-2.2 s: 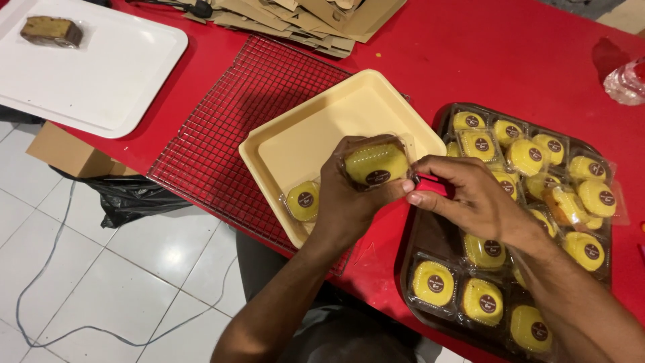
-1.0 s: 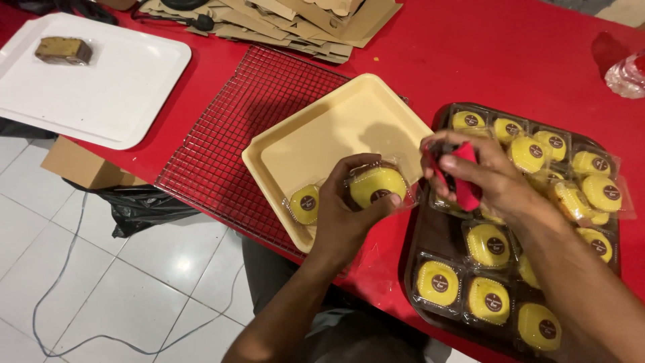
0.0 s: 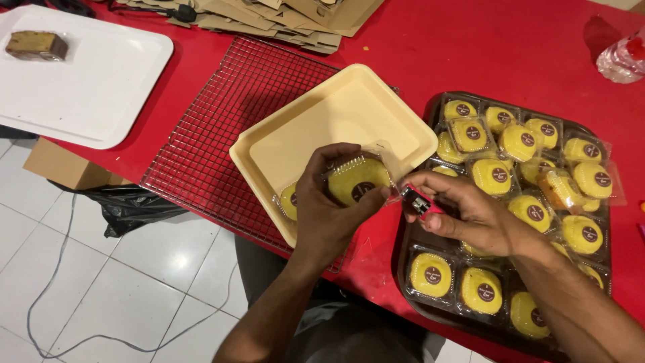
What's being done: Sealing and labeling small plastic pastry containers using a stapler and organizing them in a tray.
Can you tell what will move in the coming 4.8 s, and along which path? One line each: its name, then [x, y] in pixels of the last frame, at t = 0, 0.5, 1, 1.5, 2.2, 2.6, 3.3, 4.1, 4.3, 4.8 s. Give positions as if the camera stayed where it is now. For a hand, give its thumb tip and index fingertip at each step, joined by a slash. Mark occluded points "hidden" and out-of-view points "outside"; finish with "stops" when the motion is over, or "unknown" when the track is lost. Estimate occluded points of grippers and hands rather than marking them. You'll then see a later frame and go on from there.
red stapler: [423, 204] [423, 202] [427, 205] [421, 151] [394, 71] [412, 85] stops
yellow pastry in clear container: [361, 182] [363, 183] [368, 186] [350, 178] [338, 179] [344, 181] [338, 153] [277, 149] [273, 154] [301, 125]
yellow pastry in clear container: [288, 202] [288, 202] [288, 202] [288, 202] [288, 202] [288, 202] [288, 202] [291, 191] [290, 190] [278, 182]
left hand: [386, 189]/[360, 153] [389, 193]/[363, 153] [394, 197]/[369, 158] [372, 197]/[347, 155] [336, 184]/[320, 156] [340, 177]/[332, 158] [299, 214]/[275, 156] [291, 224]/[277, 180] [289, 222]/[277, 183] [277, 216]/[262, 176]
right hand: [423, 221]/[395, 198] [406, 219]/[396, 204] [407, 221]/[396, 207] [405, 165]/[401, 139] [382, 83]/[394, 74] [378, 128]/[363, 120] [345, 147]/[334, 132] [283, 149]/[285, 137] [279, 150]/[285, 139] [308, 118]/[304, 111]

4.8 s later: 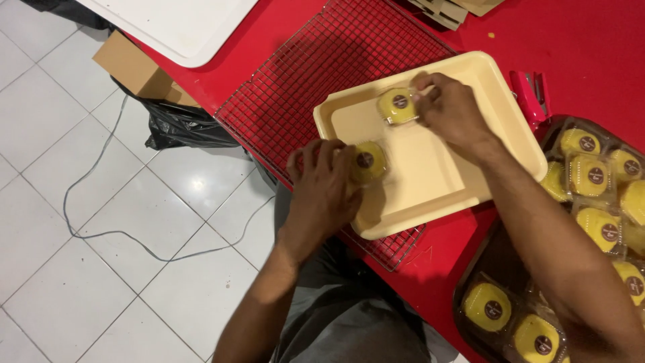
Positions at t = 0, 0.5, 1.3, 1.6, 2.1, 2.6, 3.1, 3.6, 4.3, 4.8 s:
yellow pastry in clear container: [366, 162] [350, 121] [359, 124] stops
yellow pastry in clear container: [590, 175] [590, 175] [595, 175] [598, 174] [609, 177] outside outside outside [459, 159] [490, 169]
left hand: [353, 196]/[353, 152] [342, 155]/[336, 117] [391, 166]/[378, 119] [493, 267]/[506, 226] [562, 247]/[557, 207] outside outside outside [457, 222]/[471, 136] [491, 228]/[499, 135]
right hand: [416, 101]/[412, 91] [410, 101]/[407, 100] [509, 132]/[521, 116] [612, 207]/[618, 149] [619, 193]/[630, 155] outside outside outside [494, 304]/[549, 262] [514, 284]/[576, 257]

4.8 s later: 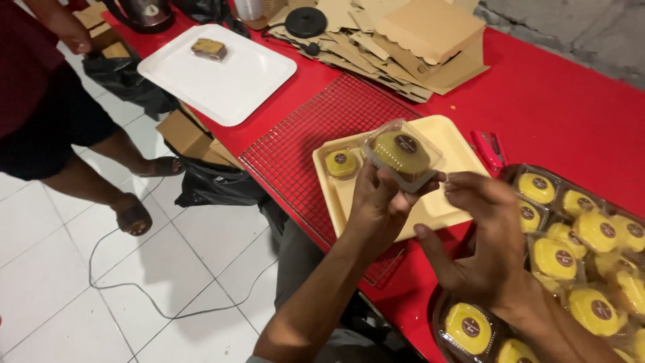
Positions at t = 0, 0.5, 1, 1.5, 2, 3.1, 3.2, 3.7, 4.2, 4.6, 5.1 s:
yellow pastry in clear container: [402, 153] [402, 150] [402, 146] [407, 153] [415, 155] [412, 155] [409, 151] [418, 148] [422, 145] [421, 150] [421, 153]
left hand: [387, 171]/[403, 131] [385, 169]/[405, 138] [386, 164]/[400, 125] [438, 185]/[395, 125] [429, 178]/[399, 133] [412, 166]/[404, 132] [402, 162]/[407, 137] [422, 185]/[411, 127] [429, 185]/[427, 163] [431, 191]/[422, 165] [436, 194]/[423, 164]
right hand: [420, 225]/[449, 195] [417, 209]/[425, 190] [419, 189]/[432, 178] [427, 174]/[432, 166] [438, 164]/[437, 163] [444, 163]/[450, 158] [435, 184]/[446, 171] [430, 192]/[442, 178] [431, 186]/[439, 180] [435, 183]/[443, 180] [441, 188]/[440, 185]

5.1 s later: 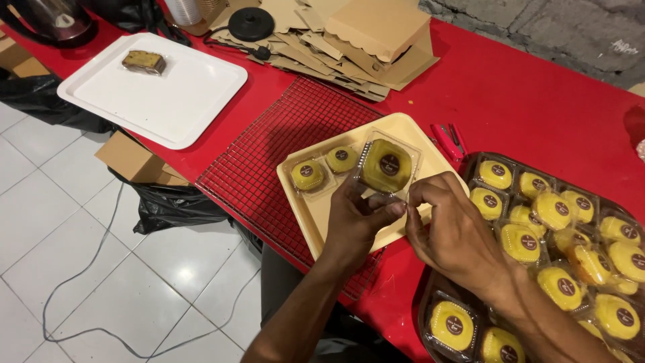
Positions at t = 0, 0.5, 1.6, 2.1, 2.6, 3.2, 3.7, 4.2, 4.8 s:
yellow pastry in clear container: [387, 165] [396, 170] [393, 174] [391, 179] [388, 181] [373, 194] [359, 193] [350, 186] [370, 191]
left hand: [408, 205]/[390, 174] [414, 211]/[397, 176] [412, 226]/[384, 147] [411, 228]/[386, 146] [406, 222]/[375, 149] [396, 228]/[352, 162] [385, 227]/[337, 166] [378, 217]/[326, 158] [397, 229]/[355, 168]
right hand: [412, 202]/[411, 201] [414, 212]/[420, 204] [419, 215]/[415, 215] [415, 221]/[412, 212] [420, 221]/[417, 204] [404, 222]/[394, 200] [391, 222]/[379, 199] [399, 234]/[392, 218] [398, 222]/[400, 222]

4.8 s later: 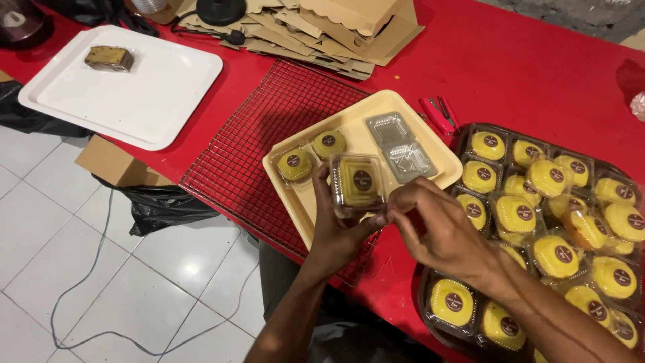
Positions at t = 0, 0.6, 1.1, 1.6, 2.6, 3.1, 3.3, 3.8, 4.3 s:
red stapler: [439, 116] [439, 116] [439, 116] [439, 116] [439, 108] [494, 120] [468, 199] [455, 210] [449, 229]
yellow pastry in clear container: [358, 183] [359, 182] [390, 193] [384, 193] [351, 195] [368, 192] [382, 193] [378, 200] [365, 203]
left hand: [389, 220]/[340, 159] [383, 220]/[345, 161] [393, 226]/[385, 172] [392, 226]/[382, 172] [376, 230]/[336, 165] [397, 222]/[350, 158] [412, 224]/[363, 155] [406, 235]/[368, 161] [394, 220]/[359, 171]
right hand: [390, 212]/[392, 212] [417, 256]/[408, 253] [401, 238]/[393, 185] [421, 204]/[422, 167] [434, 120]/[453, 104] [500, 92]/[484, 87] [441, 208]/[435, 183] [420, 225]/[423, 195] [466, 207]/[417, 200]

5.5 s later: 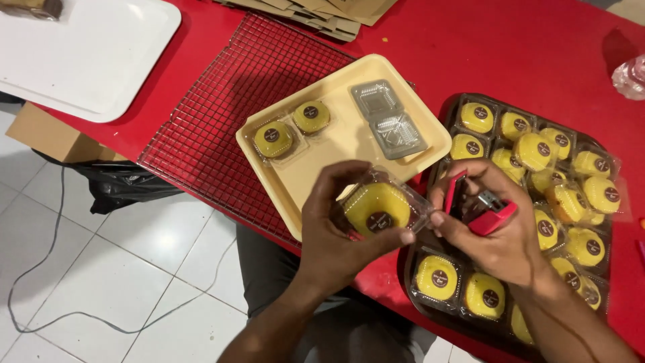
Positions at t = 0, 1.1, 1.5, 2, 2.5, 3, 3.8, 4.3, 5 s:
red stapler: [479, 206] [493, 219] [493, 215] [477, 214] [468, 209] [463, 210] [473, 201] [480, 201] [468, 206]
yellow pastry in clear container: [381, 211] [401, 228] [393, 232] [387, 224] [381, 222] [374, 221] [378, 227] [384, 227] [377, 232]
left hand: [412, 234]/[370, 172] [443, 260]/[403, 194] [418, 238]/[405, 206] [417, 237]/[403, 211] [412, 234]/[397, 209] [407, 234]/[391, 208] [395, 221]/[392, 201] [408, 226]/[401, 206] [405, 232]/[400, 214]
right hand: [434, 216]/[440, 188] [435, 232]/[448, 200] [436, 226]/[446, 199] [424, 222]/[435, 190] [430, 218]/[427, 197] [439, 233]/[415, 199] [416, 222]/[416, 194] [413, 217]/[426, 196] [412, 223]/[418, 203]

